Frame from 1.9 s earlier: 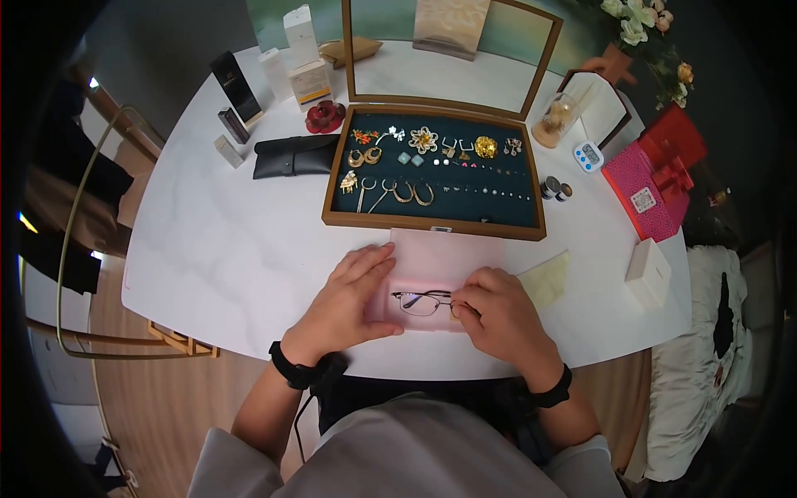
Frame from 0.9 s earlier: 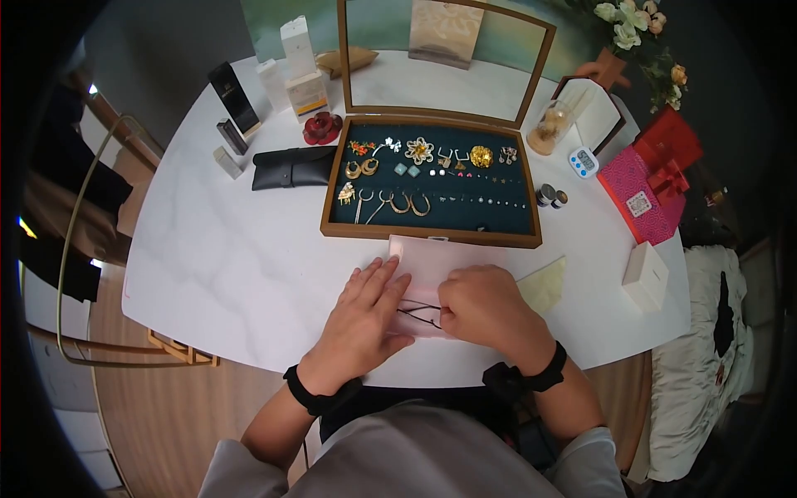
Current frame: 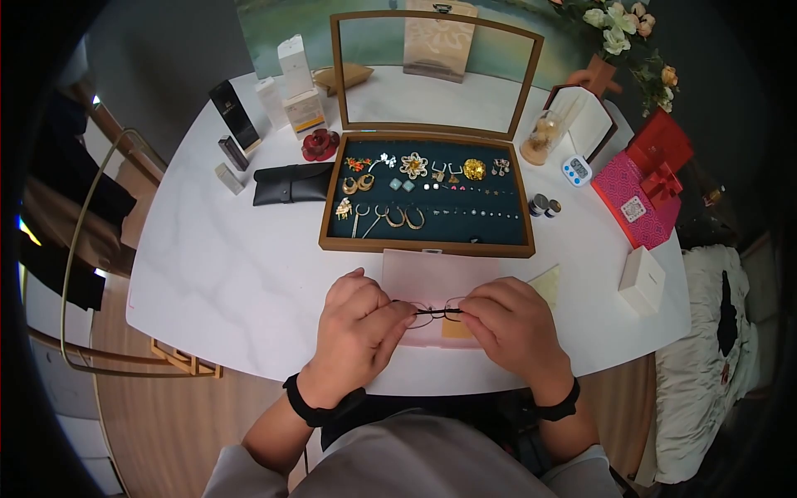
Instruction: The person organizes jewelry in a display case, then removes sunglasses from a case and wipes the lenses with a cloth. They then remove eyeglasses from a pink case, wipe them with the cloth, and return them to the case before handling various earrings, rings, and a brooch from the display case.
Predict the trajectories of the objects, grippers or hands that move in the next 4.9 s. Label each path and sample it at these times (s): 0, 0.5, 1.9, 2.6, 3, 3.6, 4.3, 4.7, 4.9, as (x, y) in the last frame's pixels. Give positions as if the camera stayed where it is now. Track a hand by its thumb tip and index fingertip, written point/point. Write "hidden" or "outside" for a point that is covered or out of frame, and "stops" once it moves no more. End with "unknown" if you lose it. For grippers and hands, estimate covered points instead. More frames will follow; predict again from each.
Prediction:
thin dark-framed eyeglasses: (437, 315) (435, 315) (439, 325) (442, 318) (434, 322) (438, 289) (418, 317) (422, 319) (421, 350)
left hand: (405, 319)/(409, 312) (396, 312)/(399, 310) (403, 324)/(403, 320) (400, 313)/(403, 313) (381, 298)/(382, 300) (383, 303)/(359, 263) (415, 341)/(426, 302) (414, 343)/(425, 306) (421, 360)/(431, 339)
right hand: (467, 315)/(469, 307) (475, 312)/(474, 305) (478, 319)/(472, 296) (484, 303)/(478, 285) (486, 304)/(482, 297) (492, 317)/(493, 310) (485, 317)/(476, 312) (488, 315)/(471, 310) (488, 323)/(469, 316)

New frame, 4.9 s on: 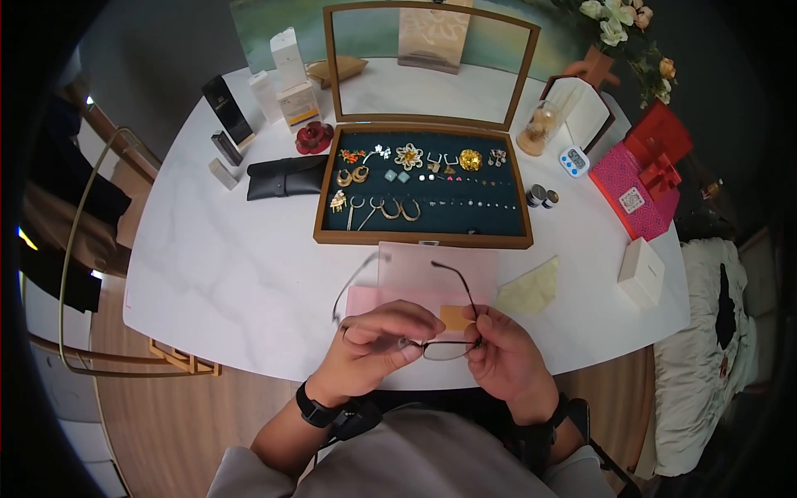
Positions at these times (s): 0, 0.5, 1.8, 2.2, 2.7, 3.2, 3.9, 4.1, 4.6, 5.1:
thin dark-framed eyeglasses: (418, 344) (365, 315) (404, 290) (423, 309) (454, 300) (446, 309) (423, 299) (437, 299) (434, 303) (439, 308)
pale yellow-green cleaning cloth: (532, 288) (532, 288) (451, 307) (455, 308) (487, 290) (474, 299) (458, 307) (472, 300) (475, 297) (481, 303)
left hand: (419, 354)/(429, 332) (376, 331)/(381, 315) (407, 299)/(404, 288) (432, 322)/(425, 303) (436, 363)/(424, 328) (429, 327)/(437, 307) (396, 323)/(418, 302) (406, 323)/(427, 304) (414, 321)/(429, 308) (419, 324)/(429, 312)
right hand: (486, 315)/(467, 308) (523, 299)/(527, 291) (474, 314)/(452, 282) (474, 289)/(454, 278) (506, 279)/(488, 261) (491, 288)/(475, 273) (459, 306)/(450, 285) (463, 297)/(456, 279) (476, 299)/(463, 282) (485, 306)/(474, 287)

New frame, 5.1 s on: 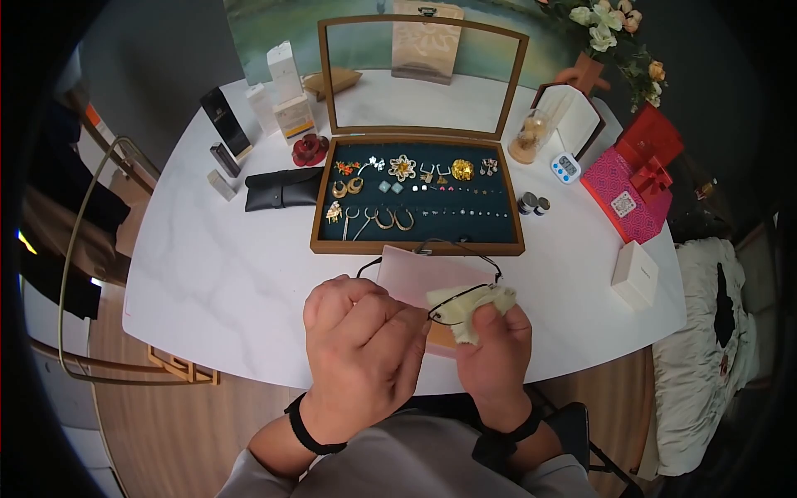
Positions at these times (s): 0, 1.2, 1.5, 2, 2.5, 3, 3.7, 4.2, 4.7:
thin dark-framed eyeglasses: (430, 312) (424, 308) (420, 305) (436, 312) (431, 307) (436, 313) (457, 305) (449, 280) (481, 283)
pale yellow-green cleaning cloth: (470, 308) (458, 306) (450, 307) (468, 298) (465, 294) (464, 308) (504, 295) (455, 329) (467, 313)
left hand: (410, 328)/(420, 317) (412, 329)/(420, 316) (407, 326)/(415, 312) (419, 326)/(427, 315) (415, 325)/(425, 312) (418, 329)/(427, 316) (419, 352)/(398, 306) (416, 334)/(398, 290) (428, 348)/(437, 306)
right hand: (474, 310)/(463, 293) (449, 306)/(438, 294) (448, 306)/(439, 297) (475, 292)/(462, 275) (466, 299)/(458, 286) (445, 318)/(438, 305) (533, 284)/(498, 267) (483, 333)/(434, 316) (451, 315)/(442, 295)

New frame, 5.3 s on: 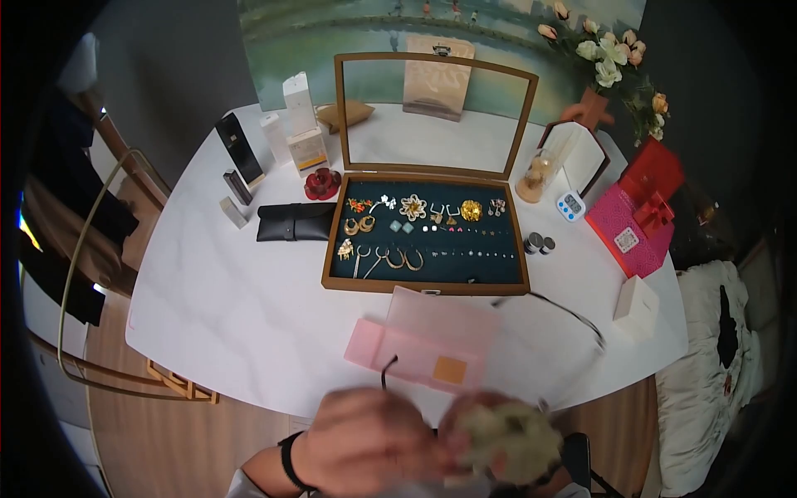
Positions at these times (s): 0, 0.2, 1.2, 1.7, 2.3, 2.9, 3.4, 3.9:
thin dark-framed eyeglasses: (560, 361) (612, 413) hidden hidden hidden (490, 336) (483, 331) (491, 333)
pale yellow-green cleaning cloth: (509, 442) hidden hidden hidden hidden (483, 376) (476, 373) (482, 359)
left hand: (444, 458)/(457, 430) outside unknown
right hand: (497, 446)/(458, 418) outside unknown

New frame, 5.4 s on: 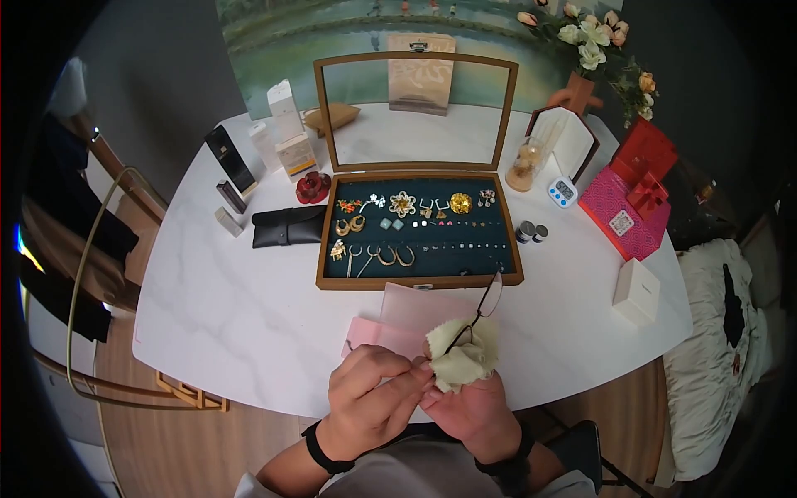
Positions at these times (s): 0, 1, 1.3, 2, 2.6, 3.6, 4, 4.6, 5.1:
thin dark-framed eyeglasses: (474, 320) (471, 322) (469, 319) (464, 320) (469, 323) (455, 332) (449, 328) (473, 330) (466, 331)
pale yellow-green cleaning cloth: (462, 352) (444, 363) (454, 348) (446, 353) (440, 362) (475, 370) (468, 374) (447, 364) (444, 360)
left hand: (421, 382)/(423, 372) (409, 390)/(408, 376) (418, 393)/(415, 385) (406, 387)/(403, 374) (401, 390)/(404, 374) (381, 363)/(381, 356) (376, 361)/(377, 354) (398, 384)/(407, 365) (389, 373)/(393, 358)
right hand: (462, 352)/(442, 338) (432, 372)/(423, 340) (458, 359)/(447, 329) (434, 365)/(424, 345) (424, 373)/(417, 350) (480, 381)/(469, 350) (480, 386)/(464, 351) (438, 360)/(435, 339) (436, 357)/(429, 335)

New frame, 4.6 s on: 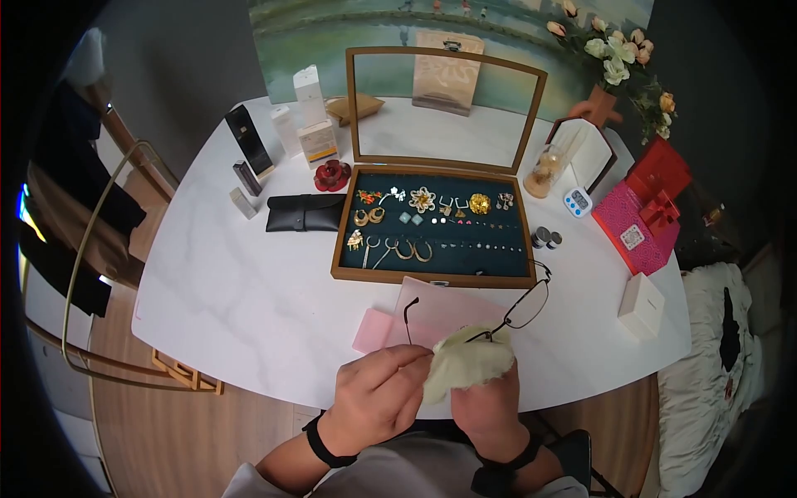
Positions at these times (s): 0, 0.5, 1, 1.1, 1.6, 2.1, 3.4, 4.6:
thin dark-framed eyeglasses: (497, 329) (490, 329) (479, 312) (479, 308) (471, 324) (443, 333) (460, 342) (463, 364)
pale yellow-green cleaning cloth: (467, 361) (463, 357) (460, 339) (460, 345) (460, 366) (502, 342) (501, 343) (526, 348)
left hand: (418, 379)/(430, 359) (410, 367)/(416, 352) (425, 371)/(430, 361) (422, 373)/(426, 359) (393, 356)/(396, 350) (365, 353)/(365, 348) (383, 361)/(383, 359) (389, 373)/(391, 368)
right hand: (459, 357)/(456, 336) (456, 353)/(450, 331) (482, 323)/(461, 316) (468, 335)/(455, 326) (443, 371)/(438, 352) (495, 359)/(490, 328) (502, 345)/(498, 323) (512, 357)/(518, 327)

